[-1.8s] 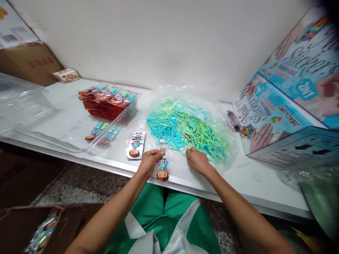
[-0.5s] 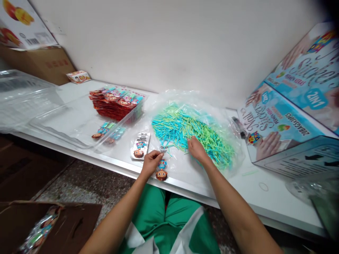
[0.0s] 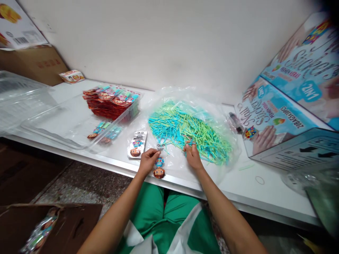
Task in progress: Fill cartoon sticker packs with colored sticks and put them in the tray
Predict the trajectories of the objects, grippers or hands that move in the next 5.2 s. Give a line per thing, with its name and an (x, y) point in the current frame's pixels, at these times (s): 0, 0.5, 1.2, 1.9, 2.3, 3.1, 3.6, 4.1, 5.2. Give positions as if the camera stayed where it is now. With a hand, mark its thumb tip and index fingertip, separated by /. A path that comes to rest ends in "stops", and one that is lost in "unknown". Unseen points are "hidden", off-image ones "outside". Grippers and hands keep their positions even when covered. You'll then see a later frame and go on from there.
cartoon sticker pack: (159, 164) (160, 163) (160, 163) (159, 164) (157, 161) (164, 176) (166, 177) hidden (173, 192)
bunch of blue and green sticks: (189, 145) (177, 144) (189, 148) (190, 151) (191, 152) (193, 153) (190, 154) (179, 161) (179, 166)
left hand: (160, 153)/(159, 155) (160, 153)/(159, 155) (160, 153)/(160, 155) (160, 154)/(159, 154) (157, 150)/(156, 150) (167, 159)/(168, 155) (173, 163)/(174, 163) unknown
right hand: (188, 146)/(185, 143) (176, 144)/(178, 144) (188, 147)/(185, 148) (188, 151)/(185, 151) (188, 153)/(186, 155) (191, 154)/(189, 150) (188, 157)/(186, 160) (184, 166)/(186, 167) (174, 152)/(173, 154)

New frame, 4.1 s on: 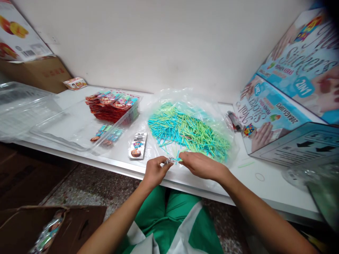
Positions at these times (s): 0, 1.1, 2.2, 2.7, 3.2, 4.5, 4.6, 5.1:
cartoon sticker pack: hidden (171, 189) (171, 178) (172, 180) (172, 182) (171, 186) (171, 184) (169, 166)
bunch of blue and green sticks: (177, 159) (177, 164) (173, 153) (174, 154) (175, 156) (177, 160) (176, 158) (169, 152)
right hand: (181, 164)/(183, 165) (171, 151)/(171, 153) (179, 149)/(178, 152) (179, 154)/(177, 151) (180, 155)/(178, 151) (180, 157)/(176, 154) (179, 156)/(177, 153) (176, 155)/(176, 157)

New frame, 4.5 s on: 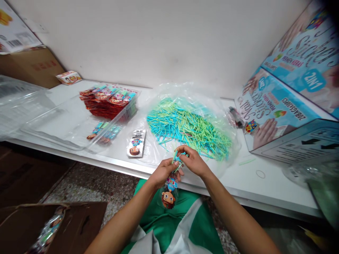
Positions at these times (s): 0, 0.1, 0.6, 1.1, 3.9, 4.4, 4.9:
cartoon sticker pack: (171, 186) (171, 184) (168, 166) (168, 154) (107, 128) (104, 128) (101, 129)
bunch of blue and green sticks: (177, 159) (177, 157) (169, 150) (170, 151) (112, 125) hidden hidden
left hand: (180, 162)/(182, 165) (178, 160)/(180, 163) (173, 156)/(174, 149) (172, 162)/(169, 144) (116, 133)/(113, 122) (92, 116)/(97, 113) (89, 136)/(97, 135)
right hand: (180, 155)/(177, 152) (179, 154)/(177, 151) (177, 154)/(176, 156) (179, 150)/(178, 151) (175, 143)/(174, 146) (156, 141)/(159, 148) (137, 140)/(146, 144)

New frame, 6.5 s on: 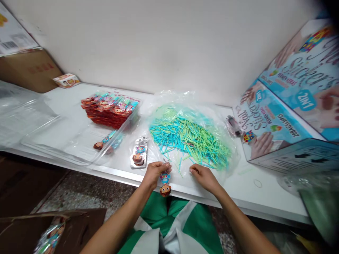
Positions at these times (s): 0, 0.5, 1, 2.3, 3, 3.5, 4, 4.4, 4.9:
cartoon sticker pack: (165, 179) (167, 181) (166, 181) (165, 180) (165, 180) (165, 180) (165, 180) (165, 180) (168, 169)
bunch of blue and green sticks: hidden hidden (187, 152) (186, 143) hidden hidden (183, 149) stops
left hand: (170, 164)/(169, 167) (174, 166)/(169, 168) (172, 165)/(168, 169) (170, 163)/(169, 167) (169, 163)/(168, 167) (169, 163)/(168, 167) (169, 163)/(168, 166) (169, 164)/(168, 166) (171, 155)/(172, 155)
right hand: (192, 169)/(191, 172) (200, 158)/(201, 160) (187, 146)/(191, 150) (186, 141)/(183, 141) (185, 161)/(181, 152) (179, 149)/(179, 150) (181, 150)/(180, 148) (180, 152)/(178, 148) (182, 153)/(179, 145)

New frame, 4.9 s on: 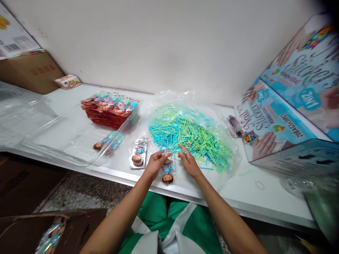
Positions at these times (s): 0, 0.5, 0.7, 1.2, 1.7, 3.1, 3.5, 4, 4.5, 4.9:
cartoon sticker pack: (167, 169) (170, 179) (171, 178) (165, 176) (167, 169) (165, 183) (167, 185) (168, 188) stops
bunch of blue and green sticks: (180, 151) (183, 153) (185, 154) (175, 161) (173, 162) (175, 162) (173, 160) (172, 159) (173, 161) (174, 161)
left hand: (170, 155)/(171, 155) (176, 165)/(176, 165) (178, 166)/(178, 166) (174, 164)/(170, 165) (172, 168)/(170, 168) (179, 167)/(179, 172) (176, 166)/(180, 171) (174, 165)/(177, 169) (178, 168)/(177, 171) (179, 169)/(178, 172)

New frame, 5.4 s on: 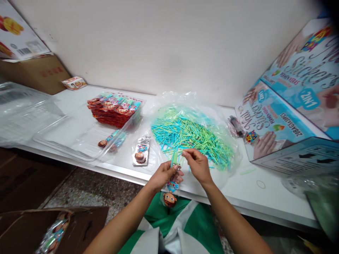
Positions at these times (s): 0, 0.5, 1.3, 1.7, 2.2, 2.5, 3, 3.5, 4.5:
bunch of blue and green sticks: (175, 158) (175, 161) (174, 162) (175, 163) (175, 164) (175, 164) (175, 165) (175, 164) (177, 165)
left hand: (180, 166)/(179, 168) (181, 169)/(179, 170) (180, 169)/(182, 172) (182, 173)/(181, 172) (182, 175)/(179, 173) (182, 176)/(179, 174) (183, 175)/(180, 173) (179, 166)/(180, 170) (181, 168)/(181, 173)
right hand: (185, 153)/(183, 152) (189, 150)/(187, 149) (178, 161)/(177, 163) (180, 158)/(180, 161) (190, 150)/(188, 153) (189, 152)/(188, 155) (180, 163)/(179, 169) (182, 162)/(181, 167) (180, 162)/(179, 165)

